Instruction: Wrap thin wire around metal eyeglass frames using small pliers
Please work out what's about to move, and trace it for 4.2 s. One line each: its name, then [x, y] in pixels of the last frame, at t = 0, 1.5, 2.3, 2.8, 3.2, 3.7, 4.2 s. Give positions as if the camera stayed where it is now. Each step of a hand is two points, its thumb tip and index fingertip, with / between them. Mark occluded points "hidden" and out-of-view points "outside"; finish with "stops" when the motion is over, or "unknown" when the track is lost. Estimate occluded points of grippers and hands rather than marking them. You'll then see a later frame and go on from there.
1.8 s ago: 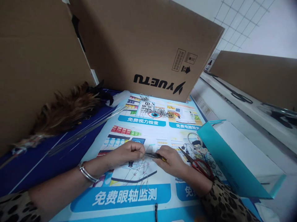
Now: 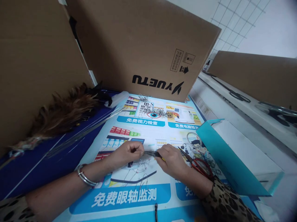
yellow-handled needle-nose pliers: [159, 155] [165, 148] [162, 151] [161, 151] stops
thin metal wire frame: [145, 155] [145, 149] stops
left hand: [143, 153]/[140, 157] [143, 145]/[142, 149] [144, 148]/[143, 152] stops
right hand: [157, 157]/[159, 157] [160, 149]/[163, 153] [158, 153]/[161, 156] [158, 153]/[161, 155] [156, 154]/[160, 158] stops

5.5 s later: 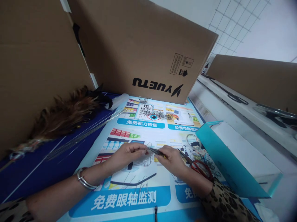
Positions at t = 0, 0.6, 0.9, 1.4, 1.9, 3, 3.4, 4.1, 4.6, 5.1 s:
thin metal wire frame: [147, 155] [148, 155] [148, 155] [148, 155] [146, 156] [145, 158] [145, 160] [144, 161] [145, 159] [144, 157]
left hand: [146, 151]/[150, 153] [146, 154]/[150, 152] [147, 155]/[150, 154] [148, 155]/[147, 156] [145, 151]/[145, 154] [146, 154]/[145, 156] [147, 157]/[145, 160] [147, 158]/[143, 161] [147, 156]/[144, 159] [144, 155]/[143, 158]

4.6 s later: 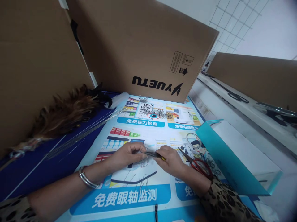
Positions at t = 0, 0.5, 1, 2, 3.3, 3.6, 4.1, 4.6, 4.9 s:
left hand: [147, 154]/[144, 157] [144, 154]/[143, 156] [142, 152]/[141, 155] [142, 153]/[140, 156] [144, 153]/[140, 156] [143, 153]/[140, 157] [142, 153]/[140, 157] stops

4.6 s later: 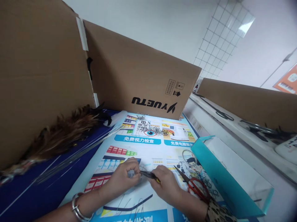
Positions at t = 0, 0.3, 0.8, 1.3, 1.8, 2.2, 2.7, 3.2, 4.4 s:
yellow-handled needle-nose pliers: [154, 177] [153, 176] [153, 176] [155, 176] [155, 175] [155, 175] [155, 174] [153, 176] [157, 167]
left hand: [137, 172]/[136, 176] [136, 172]/[135, 176] [137, 173]/[136, 177] [141, 172]/[138, 176] [143, 170]/[143, 175] [143, 171]/[141, 176] [142, 170]/[139, 175] [140, 172]/[138, 177] [141, 172]/[142, 173]
right hand: [151, 180]/[153, 180] [152, 179]/[153, 179] [152, 179]/[154, 180] [152, 178]/[154, 181] [152, 177]/[154, 181] [152, 177]/[155, 182] [152, 177]/[155, 181] [151, 179]/[154, 181] [153, 170]/[156, 175]

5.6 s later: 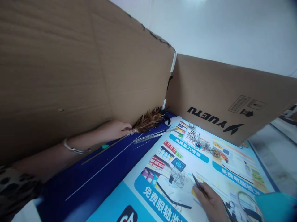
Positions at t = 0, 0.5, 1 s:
brown feather duster: [146, 122] [149, 119] [153, 101]
left hand: [132, 132]/[131, 132] [138, 128]/[137, 129] [139, 115]/[137, 110]

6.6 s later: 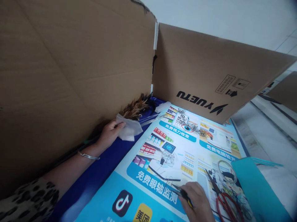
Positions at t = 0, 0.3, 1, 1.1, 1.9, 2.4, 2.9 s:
yellow-handled needle-nose pliers: [185, 195] [184, 190] stops
translucent plastic bag with white contents: [129, 128] [142, 132] [186, 143] stops
right hand: [182, 196]/[181, 190] [183, 190]/[182, 183] [182, 171]/[190, 154] [184, 168]/[186, 157] [195, 166]/[191, 160] [199, 161]/[191, 159] [202, 159]/[191, 159]

